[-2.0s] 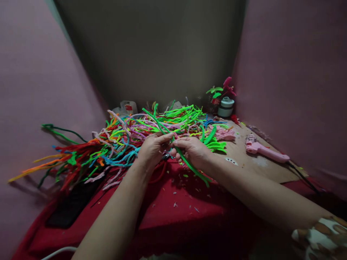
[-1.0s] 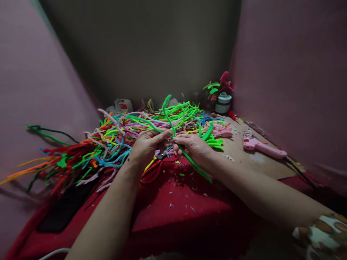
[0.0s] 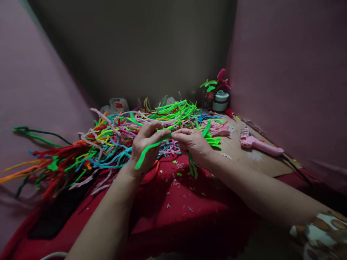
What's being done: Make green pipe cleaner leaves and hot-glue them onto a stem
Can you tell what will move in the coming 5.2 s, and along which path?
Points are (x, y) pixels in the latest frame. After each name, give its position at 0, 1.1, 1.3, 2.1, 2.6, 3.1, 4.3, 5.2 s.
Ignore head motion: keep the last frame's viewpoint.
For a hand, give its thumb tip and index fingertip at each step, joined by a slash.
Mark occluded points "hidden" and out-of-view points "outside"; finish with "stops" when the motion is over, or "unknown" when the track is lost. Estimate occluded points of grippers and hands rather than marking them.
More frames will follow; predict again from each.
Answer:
left hand: (168, 135)/(169, 131) (172, 140)/(168, 143) (172, 141)/(171, 141) (169, 146)/(177, 146) (164, 141)/(172, 142) (168, 139)/(172, 140) (170, 139)/(168, 145) (169, 138)/(163, 143)
right hand: (172, 135)/(173, 137) (170, 140)/(173, 146) (171, 141)/(173, 144) (173, 144)/(177, 146) (172, 143)/(175, 145) (175, 141)/(175, 149) (172, 143)/(176, 145) (168, 141)/(174, 152)

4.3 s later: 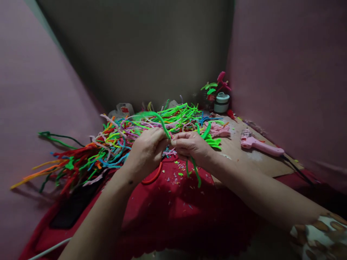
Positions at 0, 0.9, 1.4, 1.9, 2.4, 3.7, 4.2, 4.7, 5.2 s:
green pipe cleaner bunch: (170, 140) (167, 140) (163, 145) (162, 148) (163, 148) (169, 155) (171, 149) (173, 152) (175, 153)
left hand: (170, 140)/(169, 146) (169, 139)/(164, 144) (161, 139)/(155, 145) (158, 140)/(151, 146) (163, 146)/(156, 149) (163, 144)/(162, 148) (163, 141)/(165, 145) (165, 137)/(167, 139) (167, 135)/(168, 136)
right hand: (172, 144)/(176, 146) (169, 143)/(174, 152) (165, 152)/(164, 158) (164, 156)/(165, 163) (164, 155)/(162, 160) (163, 148)/(169, 155) (163, 146)/(167, 155) (164, 144)/(166, 149) (168, 148)/(167, 153)

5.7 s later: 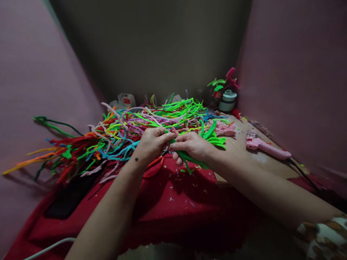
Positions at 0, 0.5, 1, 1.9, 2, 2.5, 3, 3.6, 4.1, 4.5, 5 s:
green pipe cleaner bunch: (181, 152) (176, 149) (175, 146) (173, 144) (173, 143) (174, 144) (176, 146) (175, 146) (174, 142) (175, 142) (176, 146)
left hand: (176, 135)/(169, 142) (173, 132)/(166, 140) (174, 131)/(169, 140) (172, 130)/(168, 136) (172, 130)/(168, 136) (172, 129)/(168, 135) (175, 132)/(169, 139) (175, 131)/(169, 138) (172, 130)/(168, 136) (175, 133)/(171, 135) (178, 136)/(170, 140)
right hand: (170, 147)/(172, 151) (172, 150)/(174, 154) (172, 149)/(170, 150) (173, 152)/(180, 150) (174, 151)/(183, 149) (175, 144)/(177, 147) (177, 152)/(182, 148) (176, 156)/(181, 153) (176, 150)/(177, 150) (177, 150)/(177, 150) (174, 152)/(173, 154)

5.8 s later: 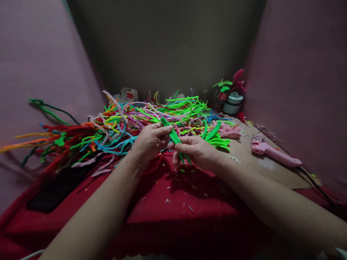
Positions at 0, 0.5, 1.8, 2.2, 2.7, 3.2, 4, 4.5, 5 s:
green pipe cleaner bunch: (175, 139) (180, 145) (178, 136) (179, 134) (179, 136) (178, 141) (182, 147) (178, 146) (173, 144)
left hand: (176, 129)/(167, 131) (179, 131)/(171, 137) (172, 125)/(169, 130) (179, 134)/(174, 137) (178, 136)/(175, 138) (177, 128)/(171, 135) (178, 130)/(169, 141) (176, 131)/(168, 141) (167, 127)/(165, 137)
right hand: (174, 144)/(172, 150) (175, 143)/(173, 148) (175, 141)/(177, 146) (176, 139)/(180, 145) (175, 142)/(175, 148) (176, 143)/(175, 148) (176, 145)/(176, 151) (175, 148)/(175, 154) (172, 149)/(172, 157)

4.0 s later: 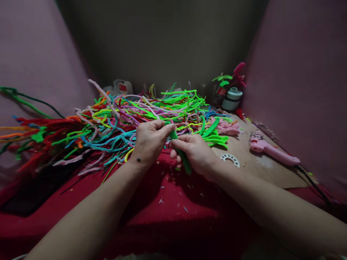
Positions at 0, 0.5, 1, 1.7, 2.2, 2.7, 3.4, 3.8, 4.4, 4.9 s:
green pipe cleaner bunch: (178, 144) (174, 143) (168, 142) (171, 134) (170, 135) (171, 135) (169, 133) (168, 132) (167, 132) (173, 136)
left hand: (174, 126)/(164, 138) (171, 127)/(163, 138) (162, 123)/(160, 133) (171, 122)/(159, 134) (169, 124)/(164, 129) (176, 127)/(173, 137) (179, 134)/(169, 145) (177, 133)/(168, 143) (173, 128)/(160, 138) (172, 135)/(178, 130)
right hand: (171, 143)/(172, 148) (171, 145)/(170, 152) (167, 147)/(167, 155) (170, 140)/(171, 149) (168, 143)/(169, 150) (170, 142)/(168, 149) (171, 143)/(171, 150) (171, 143)/(170, 150) (170, 140)/(172, 148) (175, 141)/(177, 147)

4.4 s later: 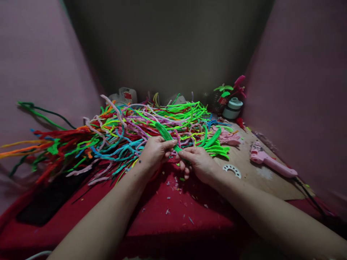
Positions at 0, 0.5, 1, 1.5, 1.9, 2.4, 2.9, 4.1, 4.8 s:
green pipe cleaner bunch: (173, 144) (180, 149) (183, 151) (183, 141) (180, 147) (183, 138) (184, 145) (177, 139) (179, 148)
left hand: (180, 141)/(167, 150) (178, 147)/(184, 142) (179, 152)/(178, 159) (180, 145)/(180, 150) (179, 149)/(179, 156) (178, 140)/(181, 142) (180, 151)/(179, 155) (183, 143)/(180, 146) (179, 140)/(174, 143)
right hand: (177, 153)/(178, 160) (181, 153)/(183, 159) (182, 148)/(188, 159) (185, 143)/(187, 147) (184, 147)/(182, 154) (184, 142)/(186, 144) (188, 146)/(186, 149) (178, 148)/(180, 154) (175, 154)/(179, 162)

